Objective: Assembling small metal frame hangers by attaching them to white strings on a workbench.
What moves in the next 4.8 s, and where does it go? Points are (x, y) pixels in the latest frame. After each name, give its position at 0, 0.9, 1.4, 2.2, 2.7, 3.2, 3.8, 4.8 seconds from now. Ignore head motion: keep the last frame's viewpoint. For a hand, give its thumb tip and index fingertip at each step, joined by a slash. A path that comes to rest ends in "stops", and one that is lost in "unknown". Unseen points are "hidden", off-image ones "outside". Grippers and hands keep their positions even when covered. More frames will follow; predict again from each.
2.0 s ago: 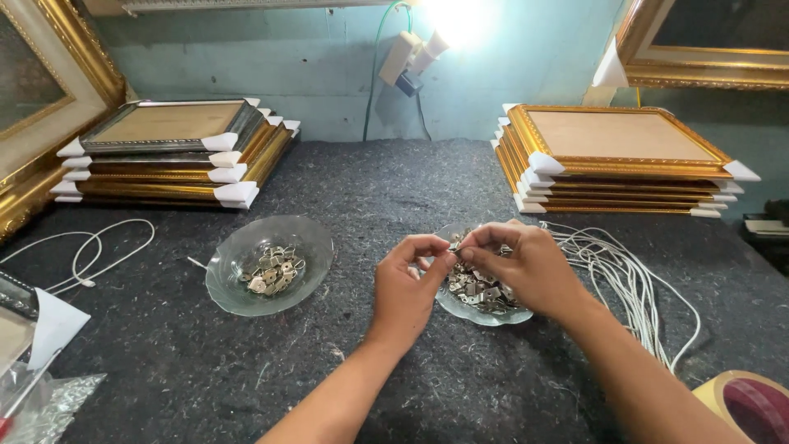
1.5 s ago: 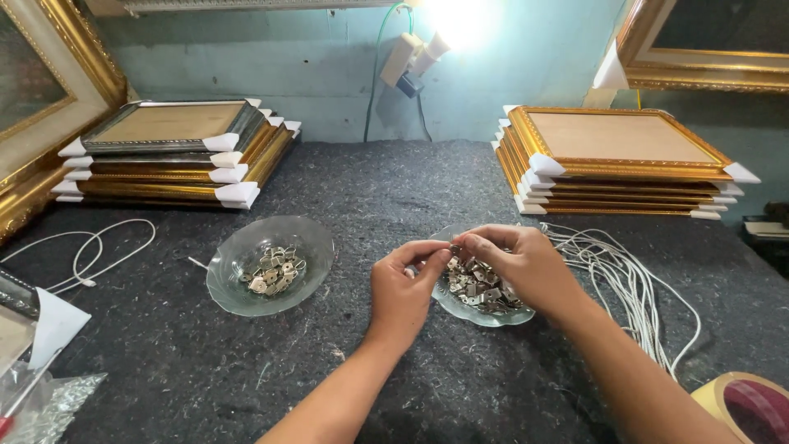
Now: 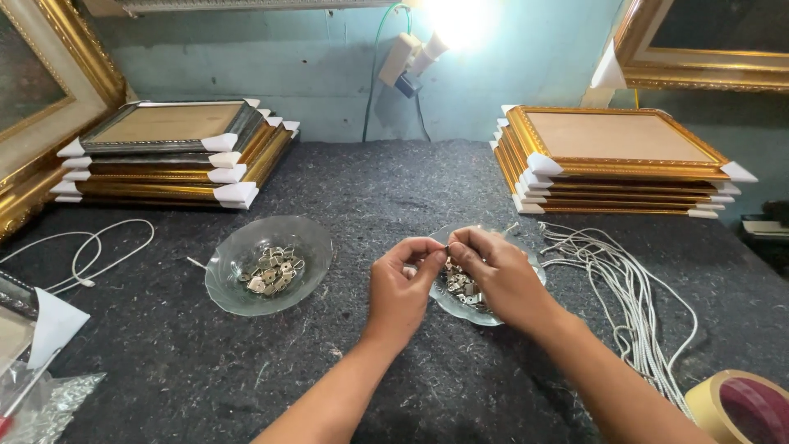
small metal frame hanger: (446, 249) (447, 249) (451, 244) (446, 251) (444, 253) (441, 254) (447, 252) (318, 230)
left hand: (446, 255)/(445, 249) (453, 254)/(446, 251) (449, 251)/(444, 246) (444, 261)/(449, 268) (446, 271)/(441, 290) (445, 271)/(438, 291) (446, 268)/(441, 287) (439, 257)/(437, 239)
right hand: (449, 248)/(444, 259) (455, 247)/(439, 256) (472, 229)/(457, 232) (457, 246)/(459, 247) (450, 252)/(455, 257) (446, 252)/(447, 250) (453, 247)/(453, 253) (323, 221)/(331, 235)

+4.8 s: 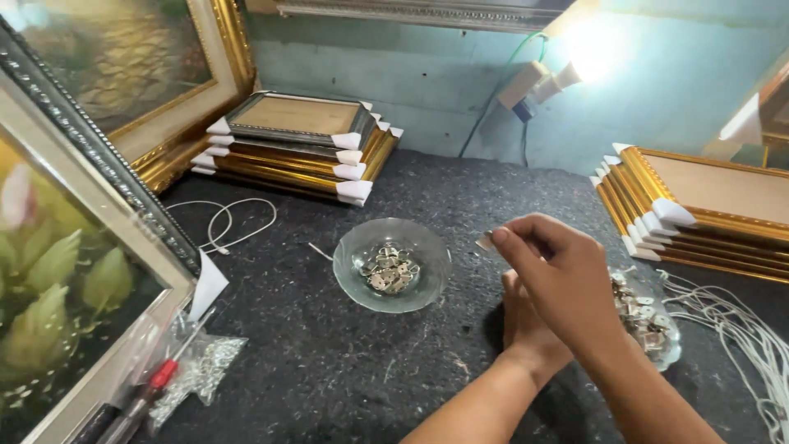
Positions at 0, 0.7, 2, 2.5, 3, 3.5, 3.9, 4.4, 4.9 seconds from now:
small metal hanger ring: hidden hidden hidden (608, 288) (575, 274) stops
left hand: (581, 288)/(573, 268) (575, 283)/(547, 250) (577, 293)/(579, 284) (608, 294)/(608, 288) (570, 272)/(572, 277) (579, 286)/(575, 285) (577, 287)/(572, 282) (575, 285)/(571, 277) (576, 284)/(571, 275)
right hand: (496, 234)/(495, 248) (435, 182)/(433, 199) (600, 327)/(611, 327) (613, 307)/(619, 308) (593, 311)/(594, 304) (612, 316)/(602, 313) (604, 318)/(590, 320) (603, 312)/(591, 305) (597, 320)/(592, 313)

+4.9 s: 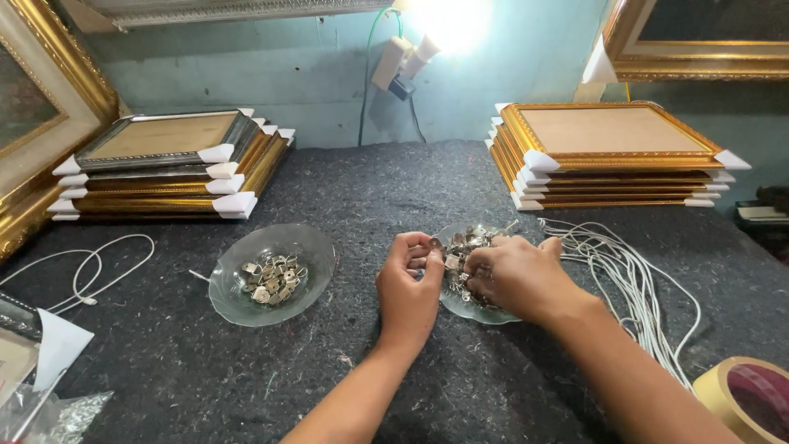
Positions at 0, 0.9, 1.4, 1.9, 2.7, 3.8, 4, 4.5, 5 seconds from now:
small metal hanger ring: (435, 244) (436, 244) (436, 245) (438, 246) (442, 249) (457, 257) stops
left hand: (436, 254)/(433, 246) (436, 253)/(433, 245) (436, 257)/(434, 245) (436, 257)/(433, 246) (438, 259)/(439, 254) (458, 262)/(459, 261) stops
right hand: (475, 282)/(473, 276) (468, 269)/(471, 266) (483, 271)/(481, 269) (485, 265)/(487, 266) (459, 301)/(477, 309) (482, 239)/(473, 232) (477, 245)/(466, 240) (474, 250)/(463, 245) (475, 241)/(461, 247)

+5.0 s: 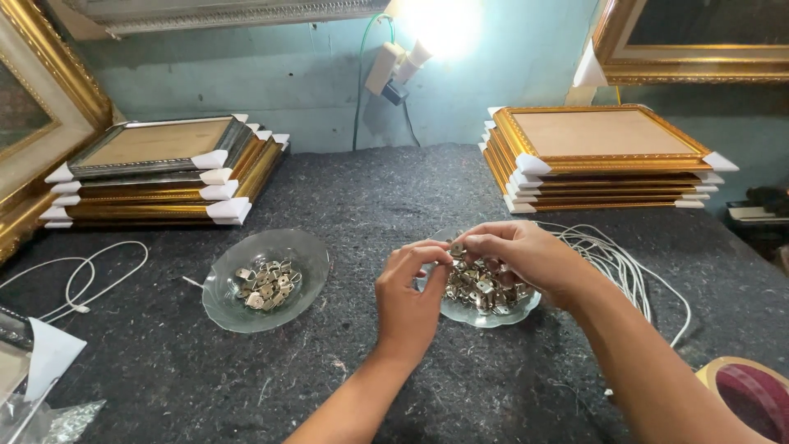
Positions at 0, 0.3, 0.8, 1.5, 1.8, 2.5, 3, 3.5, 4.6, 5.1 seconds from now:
small metal hanger plate: (457, 250) (455, 251) (448, 248) (445, 249) (444, 249) (435, 247) stops
left hand: (452, 263)/(452, 267) (453, 263)/(448, 258) (444, 264)/(433, 250) (449, 256)/(446, 258) (449, 256)/(447, 257) (433, 253)/(435, 250) (433, 256)/(437, 255) (429, 250)/(432, 249) (435, 255)/(431, 241) (435, 254)/(434, 249)
right hand: (466, 244)/(453, 250) (460, 243)/(454, 248) (449, 277)/(450, 242) (445, 255)/(442, 249) (442, 255)/(443, 251) (436, 253)/(444, 249) (441, 251)/(445, 251) stops

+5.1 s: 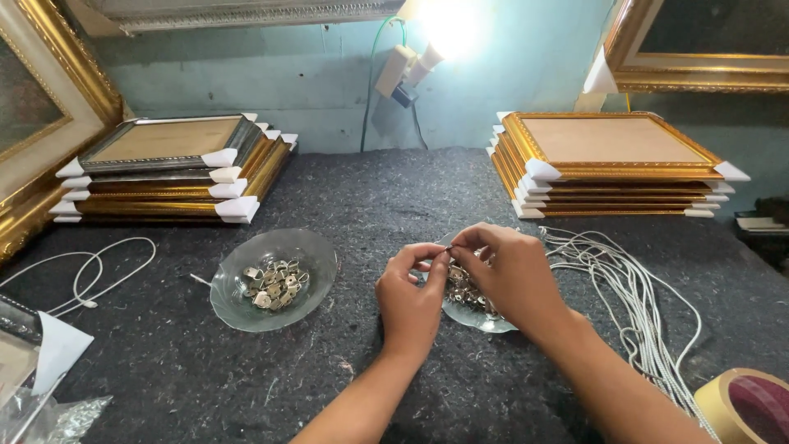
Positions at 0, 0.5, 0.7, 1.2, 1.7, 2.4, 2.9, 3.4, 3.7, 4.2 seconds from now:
left hand: (446, 259)/(445, 253) (447, 258)/(448, 256) (438, 260)/(443, 236) (449, 293)/(462, 235) (446, 260)/(455, 246) (448, 259)/(445, 265) (441, 251)/(446, 249) stops
right hand: (451, 252)/(455, 247) (456, 253)/(459, 260) (456, 258)/(459, 263) (457, 250)/(473, 264) (456, 255)/(467, 271) (465, 249)/(461, 252) (454, 246)/(450, 246) (451, 244)/(445, 247) (455, 248)/(447, 252) (453, 253)/(447, 254)

